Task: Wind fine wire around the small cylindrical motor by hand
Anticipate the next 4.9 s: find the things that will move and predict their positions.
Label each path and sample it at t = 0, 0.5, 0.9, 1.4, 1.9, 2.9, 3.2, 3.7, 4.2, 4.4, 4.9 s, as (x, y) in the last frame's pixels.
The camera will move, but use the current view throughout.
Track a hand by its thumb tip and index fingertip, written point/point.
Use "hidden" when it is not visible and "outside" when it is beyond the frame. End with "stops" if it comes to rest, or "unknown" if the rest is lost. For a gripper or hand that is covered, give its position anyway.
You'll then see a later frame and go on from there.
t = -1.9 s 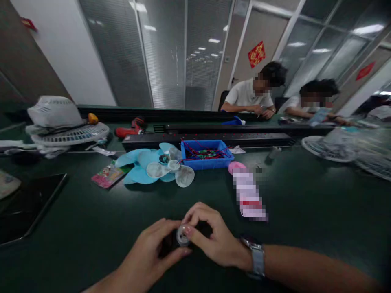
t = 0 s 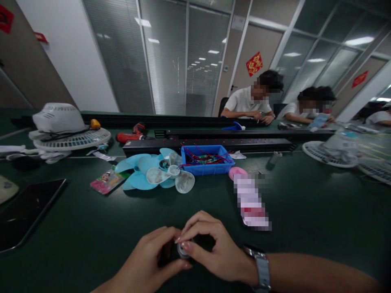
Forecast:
left hand: (187, 262)/(182, 253) (188, 261)/(182, 251) (189, 260)/(181, 252) (185, 260)/(185, 249) (193, 265)/(182, 253) (189, 261)/(182, 256) (190, 263)/(183, 253) (190, 264)/(185, 257) (191, 265)/(183, 258) (192, 265)/(187, 252) (191, 264)/(190, 245)
right hand: (183, 247)/(177, 244) (184, 247)/(181, 244) (184, 247)/(183, 246) (182, 249)/(183, 247) (183, 249)/(188, 247) (181, 255)/(191, 247) (182, 249)/(188, 249) (182, 252)/(184, 251) (184, 249)/(180, 253) (192, 232)/(188, 234) (206, 221)/(203, 217)

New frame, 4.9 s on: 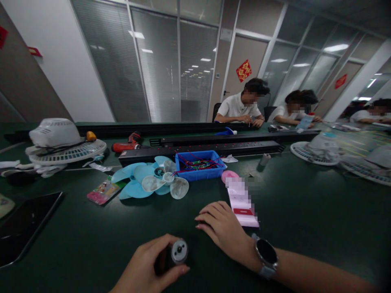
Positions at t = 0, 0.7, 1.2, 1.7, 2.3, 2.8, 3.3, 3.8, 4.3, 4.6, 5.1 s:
left hand: (185, 266)/(185, 248) (184, 265)/(178, 259) (182, 267)/(176, 261) stops
right hand: (199, 224)/(196, 220) (178, 251)/(174, 250) (178, 251)/(176, 247) (176, 253)/(176, 250) (173, 254)/(181, 252) (176, 260)/(171, 249) (177, 254)/(174, 254) (177, 252)/(175, 251) (174, 254)/(171, 252) (173, 254)/(175, 252) (172, 255)/(170, 252)

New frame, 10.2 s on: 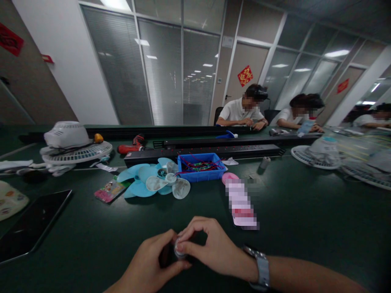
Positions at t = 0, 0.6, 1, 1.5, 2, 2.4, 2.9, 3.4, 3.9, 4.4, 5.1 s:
right hand: (177, 248)/(176, 245) (175, 250)/(177, 243) (173, 249)/(175, 245) (173, 253)/(182, 246) (182, 235)/(181, 235) (194, 226)/(190, 224) (195, 221)/(191, 219) (181, 246)/(176, 245) (179, 247)/(180, 246) (180, 249)/(177, 242) (183, 251)/(177, 248)

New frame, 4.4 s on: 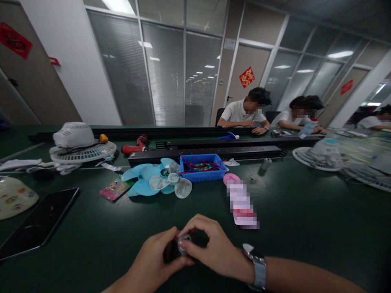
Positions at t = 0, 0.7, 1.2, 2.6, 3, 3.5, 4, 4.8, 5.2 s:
small cylindrical metal motor: (185, 246) (184, 248) (185, 250) (190, 260) (187, 256) (188, 255) (185, 253) stops
left hand: (190, 259)/(179, 252) (191, 259)/(180, 254) (193, 265)/(183, 255) (198, 277)/(186, 266) (195, 275)/(185, 263) (193, 272)/(184, 260) (191, 268)/(186, 252) (190, 266)/(179, 260) (190, 266)/(180, 259)
right hand: (182, 245)/(180, 238) (185, 247)/(179, 244) (185, 248)/(181, 246) (185, 260)/(189, 259) (183, 260)/(186, 251) (190, 250)/(187, 252) (205, 222)/(202, 221) (192, 248)/(179, 248) (191, 247)/(178, 248)

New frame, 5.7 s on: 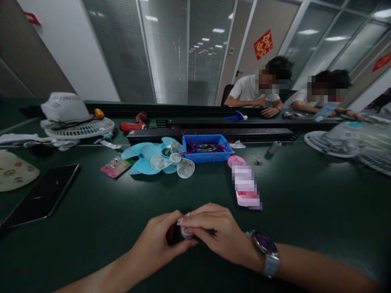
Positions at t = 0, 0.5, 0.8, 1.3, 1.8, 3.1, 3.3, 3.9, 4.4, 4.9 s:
right hand: (188, 229)/(178, 226) (186, 232)/(179, 226) (184, 231)/(186, 229) (184, 232)/(186, 227) (186, 230)/(185, 226) (190, 229)/(190, 228) (189, 230)/(190, 227) (188, 232)/(179, 226) (188, 232)/(189, 227) (186, 233)/(185, 227)

